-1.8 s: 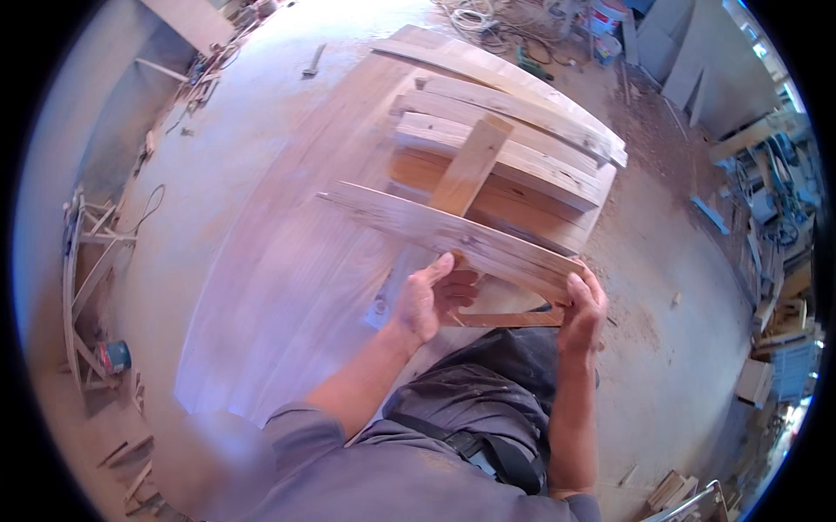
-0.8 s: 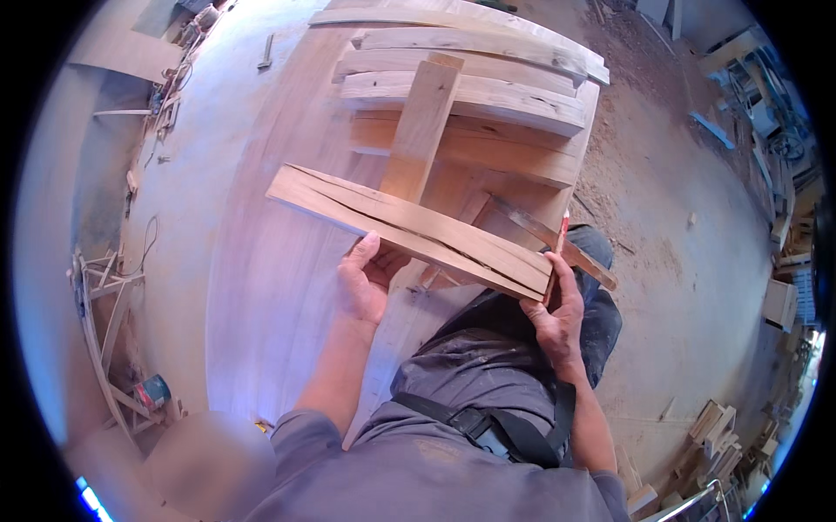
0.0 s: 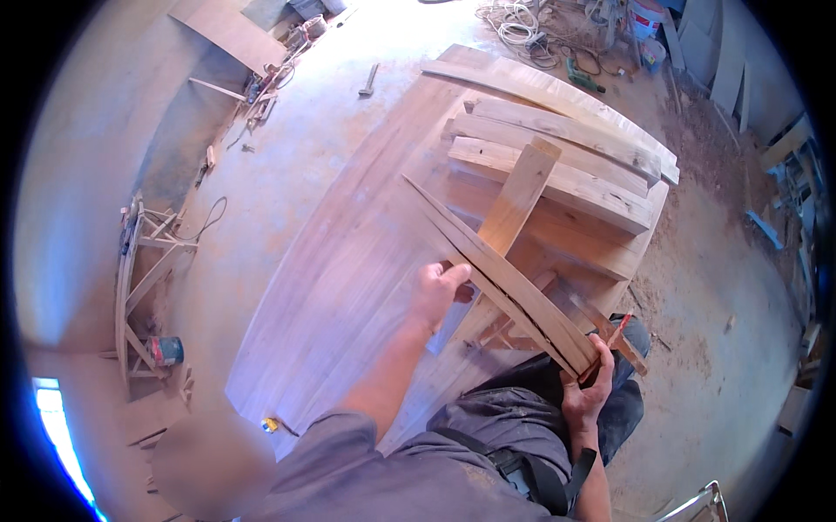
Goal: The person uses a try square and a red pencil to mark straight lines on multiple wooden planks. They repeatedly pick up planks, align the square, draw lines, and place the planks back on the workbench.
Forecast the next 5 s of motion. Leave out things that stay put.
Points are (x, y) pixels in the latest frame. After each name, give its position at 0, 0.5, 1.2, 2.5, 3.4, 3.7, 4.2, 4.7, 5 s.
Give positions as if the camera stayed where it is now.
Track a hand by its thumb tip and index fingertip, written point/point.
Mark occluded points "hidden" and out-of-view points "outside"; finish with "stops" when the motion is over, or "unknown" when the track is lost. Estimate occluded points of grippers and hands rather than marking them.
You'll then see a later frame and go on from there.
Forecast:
wooden plank with long dark crack: (503, 281) (494, 281) (489, 286) (488, 281) (515, 265) (589, 221) (600, 222) (580, 192) (540, 236)
thick tan wooden plank: (503, 224) (503, 224) (503, 224) (503, 224) (503, 224) (503, 224) (503, 224) (466, 227) (394, 250)
red pencil: (617, 334) (609, 332) (605, 334) (600, 332) (614, 341) (641, 347) (670, 303) (651, 241) (622, 237)
left hand: (465, 269)/(472, 270) (460, 270)/(469, 279) (507, 319)/(506, 299) (514, 318)/(509, 300) (531, 307)/(527, 292) (599, 282)/(596, 258) (508, 261)/(478, 214) (471, 253)/(435, 217) (389, 245)/(365, 231)
right hand: (563, 369)/(595, 341) (561, 373)/(591, 343) (556, 375)/(590, 341) (552, 379)/(586, 343) (566, 379)/(601, 350) (592, 364)/(630, 348) (629, 330)/(655, 310) (609, 280)/(632, 250) (600, 286)/(608, 250)

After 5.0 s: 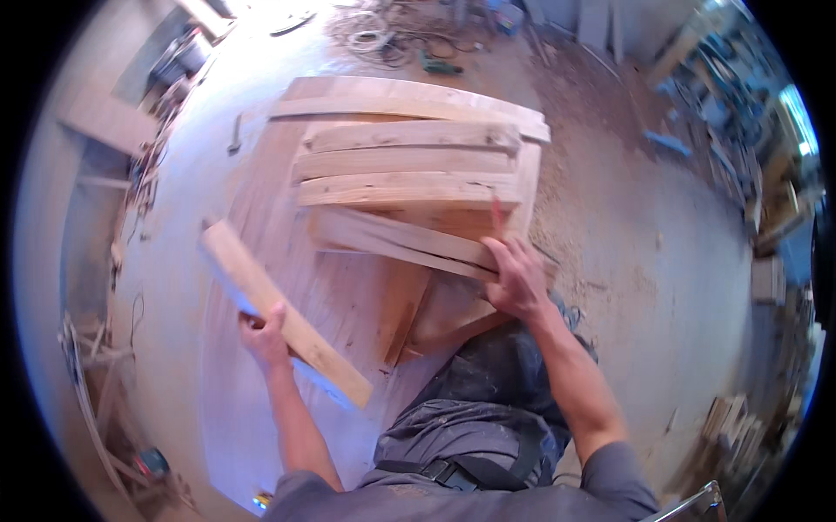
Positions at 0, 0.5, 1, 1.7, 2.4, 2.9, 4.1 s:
wooden plank with long dark crack: (418, 245) (449, 235) stops
thick tan wooden plank: (281, 313) (301, 303) (338, 255) (391, 214) (381, 216) (360, 225) (387, 277)
triangular try square: (447, 317) (447, 317) (442, 318) (459, 340) (463, 347) (500, 331) (470, 340)
red pencil: (498, 219) (503, 261) (508, 273) (500, 301) (551, 316) (583, 328) (558, 307)
left hand: (278, 307)/(255, 300) (250, 293)/(255, 289) (269, 258)/(280, 255) (320, 241)/(309, 235) (308, 254)/(299, 200) (294, 260)/(269, 215) (392, 333)/(356, 282)
right hand: (490, 275)/(485, 238) (484, 301)/(490, 277) (491, 315)/(496, 301) (502, 335)/(509, 327) (534, 348)/(543, 345) (554, 351)/(561, 355) (533, 349)/(543, 341)

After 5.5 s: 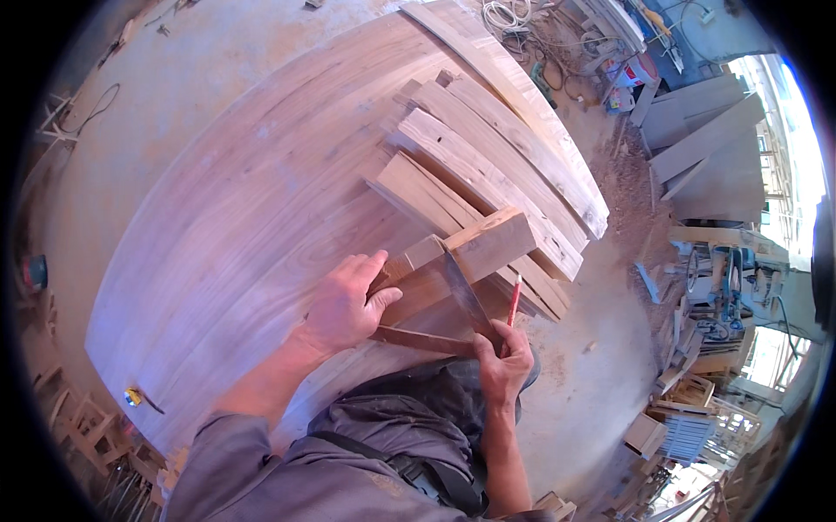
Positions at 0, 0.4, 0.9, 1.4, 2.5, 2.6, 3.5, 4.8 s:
thick tan wooden plank: (438, 277) (425, 265) (440, 253) (440, 252) (456, 249) (460, 247) (463, 241) (469, 261)
triangular try square: (431, 303) (442, 303) (447, 299) (448, 297) (460, 291) (465, 290) (467, 287) (451, 294)
red pencil: (513, 304) (549, 334) (503, 302) (496, 280) (532, 319) (534, 315) (526, 291) (524, 296)
left hand: (397, 299)/(383, 256) (420, 296)/(402, 252) (420, 297)/(405, 255) (419, 296)/(405, 254) (434, 286)/(419, 245) (440, 282)/(425, 241) (440, 286)/(428, 242) (429, 284)/(417, 247)
right hand: (479, 341)/(495, 325) (503, 351)/(535, 332) (515, 346)/(515, 324) (511, 316)/(514, 293) (533, 348)/(537, 335) (538, 347)/(543, 335) (528, 322)/(537, 296) (507, 332)/(513, 310)

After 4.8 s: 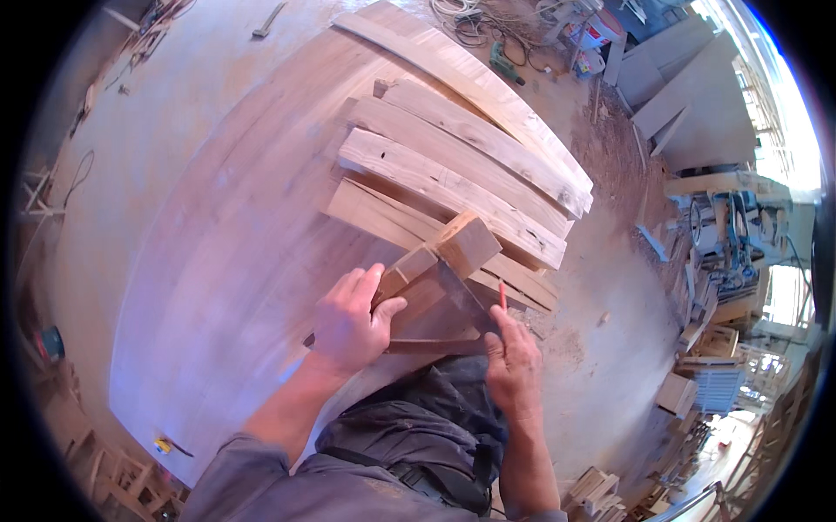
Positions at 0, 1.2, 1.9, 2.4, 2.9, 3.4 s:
thick tan wooden plank: (418, 284) (453, 199) (522, 125) (503, 142) (509, 143) (509, 143)
triangular try square: (425, 309) (504, 378) (509, 394) (519, 382) (533, 380) (527, 376)
red pencil: (503, 298) (541, 411) (529, 447) hidden hidden hidden
left hand: (400, 304)/(381, 269) (400, 215)/(404, 160) (490, 123)/(506, 96) (499, 126)/(492, 118) (503, 200)/(502, 155) (445, 279)/(467, 242)
right hand: (490, 337)/(494, 314) (532, 420)/(531, 418) (526, 435)/(523, 435) (538, 421)/(534, 421) (552, 421)/(545, 418) (546, 420)/(542, 419)

